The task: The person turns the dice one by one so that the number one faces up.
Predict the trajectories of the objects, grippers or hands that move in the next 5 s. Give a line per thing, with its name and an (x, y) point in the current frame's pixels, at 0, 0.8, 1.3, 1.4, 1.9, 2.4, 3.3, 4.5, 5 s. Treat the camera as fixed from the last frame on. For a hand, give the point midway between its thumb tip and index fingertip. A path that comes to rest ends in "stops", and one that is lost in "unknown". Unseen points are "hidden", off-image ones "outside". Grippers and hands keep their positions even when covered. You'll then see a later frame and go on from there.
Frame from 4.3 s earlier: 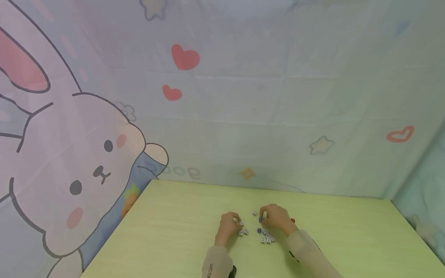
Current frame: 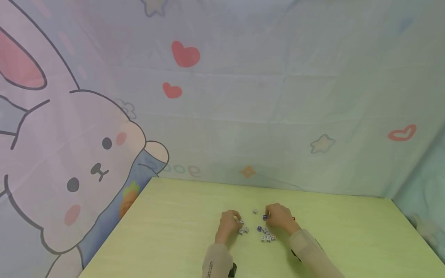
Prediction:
blue die: (265, 217) (266, 217) (268, 215) (270, 213) (273, 214) stops
right hand: (262, 214) (262, 214) (265, 212) (266, 210) (269, 211) (272, 211) (272, 230) stops

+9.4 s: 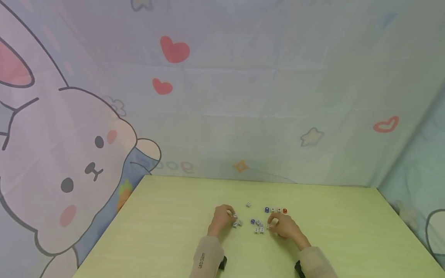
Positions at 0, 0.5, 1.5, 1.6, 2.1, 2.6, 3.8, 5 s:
small white die: (268, 226) (269, 226) (270, 227) (269, 226) (270, 224) (264, 209) (261, 209) hidden
right hand: (265, 221) (265, 222) (265, 222) (265, 222) (265, 220) (260, 206) (256, 204) (257, 216)

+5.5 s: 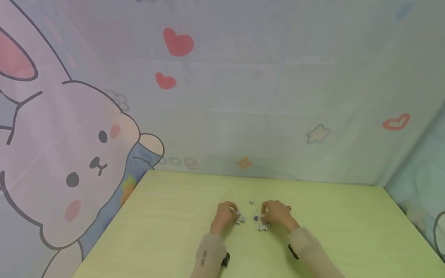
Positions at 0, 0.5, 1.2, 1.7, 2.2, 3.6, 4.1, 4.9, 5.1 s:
small white die: (262, 216) (262, 217) (265, 212) (264, 212) (264, 212) (265, 211) (265, 211) (266, 209) (270, 209)
right hand: (259, 212) (258, 213) (260, 207) (260, 205) (261, 208) (261, 208) (262, 208) (262, 207) (266, 206)

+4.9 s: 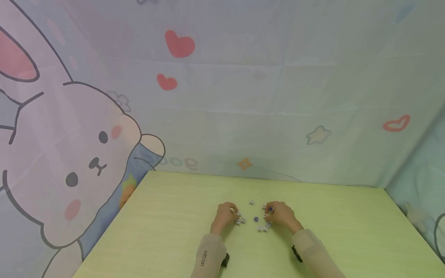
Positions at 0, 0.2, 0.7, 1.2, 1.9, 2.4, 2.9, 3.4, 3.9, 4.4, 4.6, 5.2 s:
small white die: (266, 215) (270, 214) (287, 211) (290, 212) hidden hidden hidden hidden hidden hidden hidden hidden
right hand: (262, 212) (265, 211) (281, 207) (284, 209) (271, 210) (265, 216) (264, 218) (262, 216) stops

